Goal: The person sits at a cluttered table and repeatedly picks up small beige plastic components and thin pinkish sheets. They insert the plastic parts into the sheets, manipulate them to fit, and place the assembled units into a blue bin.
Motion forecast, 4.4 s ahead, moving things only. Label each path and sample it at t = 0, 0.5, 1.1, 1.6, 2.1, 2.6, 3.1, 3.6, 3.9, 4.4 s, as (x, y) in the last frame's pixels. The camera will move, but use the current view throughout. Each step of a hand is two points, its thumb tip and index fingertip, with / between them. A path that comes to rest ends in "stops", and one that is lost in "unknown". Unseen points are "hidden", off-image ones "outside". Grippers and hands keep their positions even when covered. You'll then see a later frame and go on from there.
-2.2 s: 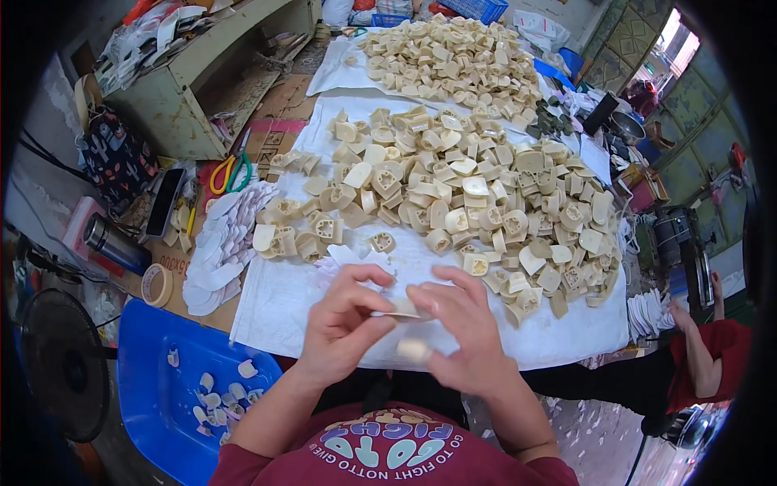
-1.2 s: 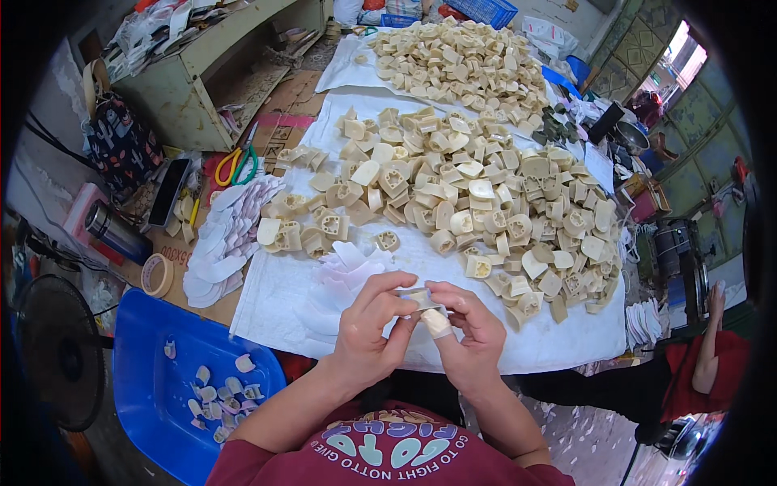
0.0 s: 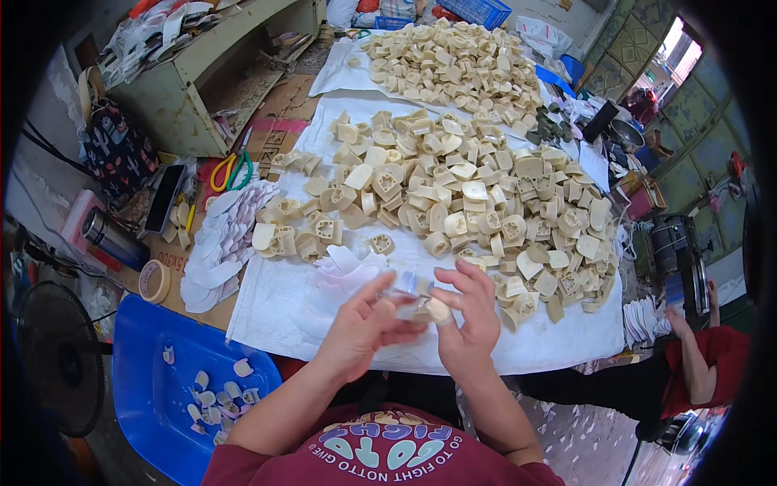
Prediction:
beige plastic heel piece: (415, 295) (399, 310) (406, 304) (411, 319) (412, 326) (410, 313) (405, 298) (396, 295) (398, 320) (340, 350)
thin pinkish sheet: (406, 283) (405, 298) (410, 298) (426, 320) (404, 337) (412, 297) (410, 278) (398, 281) (405, 307) (336, 339)
left hand: (395, 302)/(393, 271) (386, 287)/(388, 255) (395, 297)/(389, 251) (407, 340)/(419, 270) (394, 339)/(409, 301) (417, 325)/(399, 296) (420, 309)/(390, 287) (391, 304)/(380, 268) (396, 302)/(406, 269) (324, 324)/(351, 329)
right hand: (424, 313)/(427, 298) (413, 309)/(397, 283) (395, 323)/(393, 282) (434, 301)/(420, 273) (428, 311)/(415, 302) (437, 291)/(414, 285) (428, 285)/(410, 271) (417, 303)/(407, 287) (410, 318)/(391, 327) (355, 343)/(349, 351)

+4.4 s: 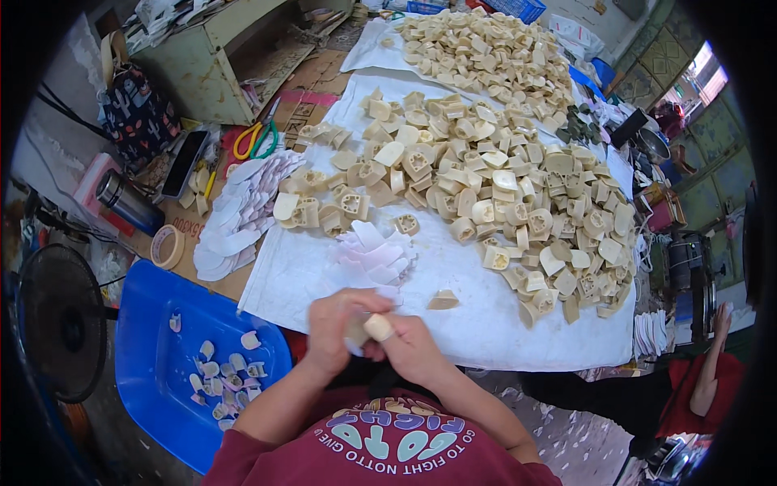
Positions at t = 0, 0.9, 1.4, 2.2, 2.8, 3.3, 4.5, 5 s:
beige plastic heel piece: (358, 328) (256, 346) stops
thin pinkish sheet: (344, 319) (261, 346) stops
beige plastic heel piece: (443, 300) (443, 300) (439, 303) (431, 309) (436, 302) (425, 290) (431, 291) (408, 304)
thin pinkish sheet: hidden hidden (374, 303) (402, 271) (417, 277) (416, 279) (417, 280) (442, 294)
left hand: (342, 301)/(369, 307) (317, 284)/(317, 279) (374, 291)/(378, 277) (381, 256)/(403, 240) (402, 273)/(424, 254) (406, 284)/(419, 278) (413, 287)/(417, 281) (402, 319)/(403, 304)
right hand: (372, 322)/(364, 331) (367, 289)/(373, 281) (395, 301)/(399, 290) (436, 315)/(447, 296) (443, 309)/(456, 293) (438, 307)/(443, 287) (425, 302)/(431, 290) (447, 316)/(478, 256)

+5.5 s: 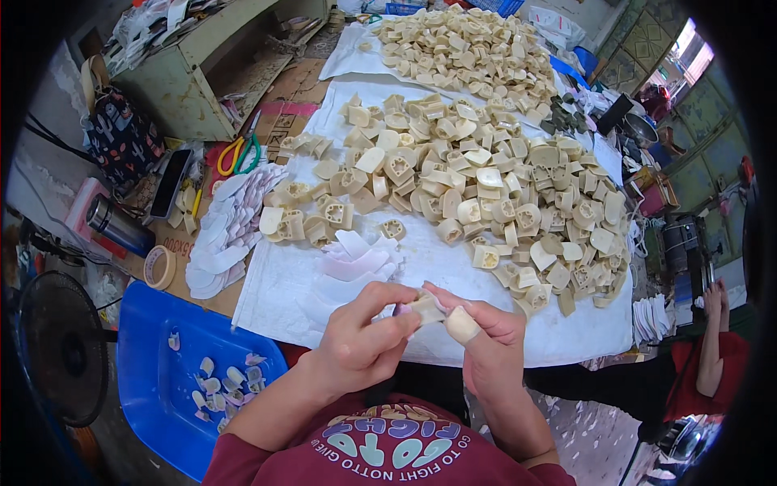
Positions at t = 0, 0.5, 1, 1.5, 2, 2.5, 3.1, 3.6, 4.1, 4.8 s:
beige plastic heel piece: (425, 309) (411, 296) (405, 297) (430, 272) (405, 300) (411, 292) (422, 297) (425, 316) (422, 305) (418, 281)
thin pinkish sheet: (437, 303) (413, 288) (394, 296) (417, 267) (412, 284) (417, 288) (403, 291) (409, 306) (415, 319) (421, 263)
left hand: (402, 327)/(419, 319) (410, 300)/(413, 293) (407, 301)/(405, 290) (406, 289)/(411, 258) (388, 271)/(391, 232) (410, 266)/(403, 228) (413, 322)/(382, 233) (399, 320)/(443, 279) (414, 321)/(414, 288) (429, 295)/(403, 272)
right hand: (450, 321)/(437, 299) (424, 312)/(426, 292) (426, 300)/(428, 291) (437, 291)/(442, 276) (420, 301)/(406, 261) (404, 307)/(407, 262) (413, 315)/(404, 268) (432, 289)/(416, 274) (444, 292)/(426, 279) (445, 266)/(422, 256)

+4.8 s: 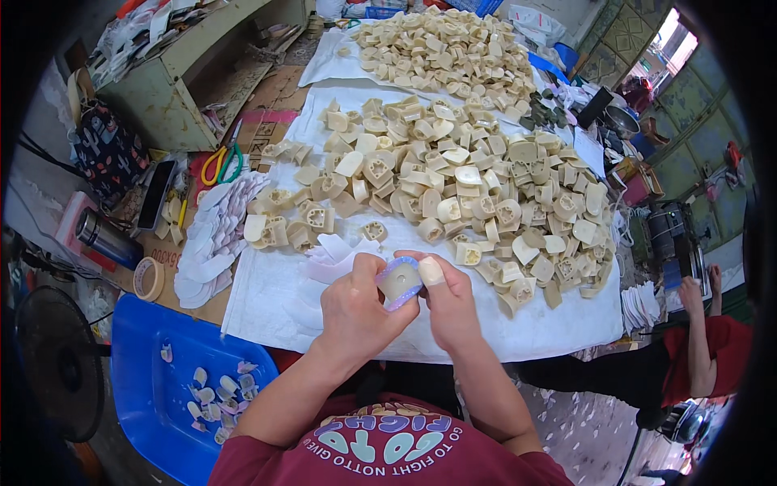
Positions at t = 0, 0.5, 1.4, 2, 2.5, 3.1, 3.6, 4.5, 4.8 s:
beige plastic heel piece: (430, 230) (430, 230) (430, 230) hidden hidden (470, 294) (402, 313) (409, 298) (407, 301)
thin pinkish sheet: hidden hidden (321, 308) (353, 267) (443, 215) (389, 243) (377, 284) (394, 291) (370, 316)
left hand: (411, 294)/(384, 272) (399, 295)/(375, 271) (200, 342)/(176, 332) (345, 262)/(357, 252) (432, 213)/(444, 204) (373, 239)/(388, 229) (356, 274)/(393, 263) (383, 289)/(398, 285) (387, 293)/(395, 267)
right hand: (425, 264)/(402, 256) (397, 287)/(393, 256) (343, 312)/(338, 307) (425, 243)/(434, 222) (450, 286)/(453, 255) (468, 301)/(476, 284) (418, 320)/(422, 302) (425, 318)/(424, 295) (422, 312)/(424, 295)

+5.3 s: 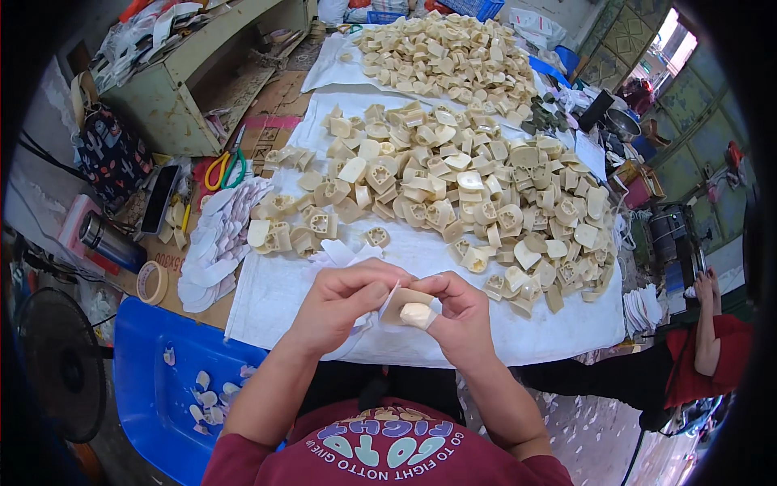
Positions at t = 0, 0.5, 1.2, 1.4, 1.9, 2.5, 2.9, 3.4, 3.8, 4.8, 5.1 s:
beige plastic heel piece: (407, 305) (410, 302) (411, 323) (409, 310) (400, 303) (402, 298) (389, 292) (397, 321) (394, 307) (423, 325) (406, 323)
thin pinkish sheet: (386, 304) (401, 304) (425, 303) (425, 303) (395, 294) (386, 296) (375, 308) (389, 304) (400, 301) (404, 307) (405, 309)
left hand: (387, 295)/(404, 273) (387, 294)/(394, 291) (391, 339)/(405, 329) (390, 328)/(403, 317) (399, 311)/(401, 301) (398, 299)/(396, 289) (373, 282)/(400, 263) (388, 282)/(387, 247) (391, 276)/(391, 243) (393, 325)/(435, 291) (386, 332)/(408, 291)
right hand: (408, 314)/(410, 292) (407, 315)/(410, 300) (455, 309)/(436, 297) (443, 311)/(426, 297) (414, 321)/(413, 299) (415, 305)/(418, 295) (404, 320)/(408, 297) (401, 302)/(387, 275) (389, 322)/(390, 277) (421, 297)/(404, 290) (416, 310)/(403, 298)

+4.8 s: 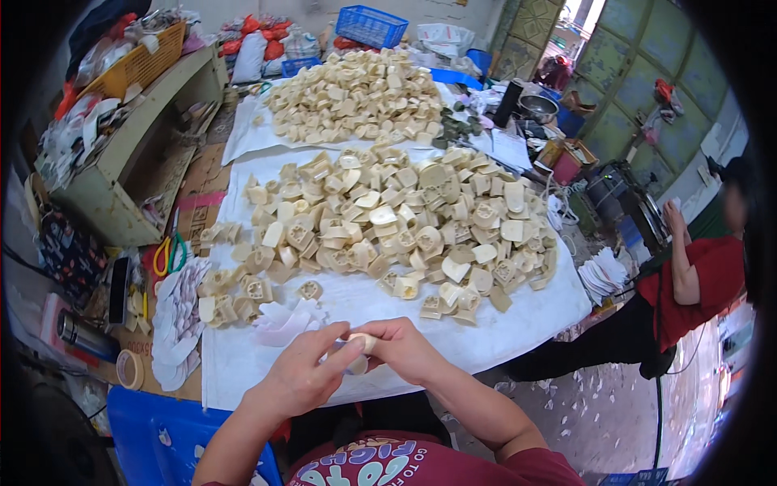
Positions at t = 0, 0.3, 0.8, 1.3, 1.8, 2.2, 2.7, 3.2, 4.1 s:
beige plastic heel piece: (358, 362) (341, 363) (351, 336) (344, 329) (333, 333) (358, 344) (324, 323) (297, 352) (252, 327)
thin pinkish sheet: (340, 349) (342, 351) (348, 321) (343, 311) (330, 323) (359, 333) (319, 319) (292, 339) (250, 319)
left hand: (337, 367)/(357, 330) (333, 375)/(337, 335) (355, 351)/(337, 323) (357, 338)/(329, 325) (330, 340)/(321, 308) (349, 342)/(353, 316) (328, 327)/(320, 301) (273, 322)/(306, 327) (228, 301)/(261, 318)
right hand: (355, 337)/(340, 334) (352, 349)/(340, 342) (364, 315)/(346, 315) (357, 315)/(341, 307) (351, 328)/(341, 316) (363, 341)/(353, 355) (340, 344)/(345, 329) (307, 368)/(287, 335) (300, 328)/(290, 305)

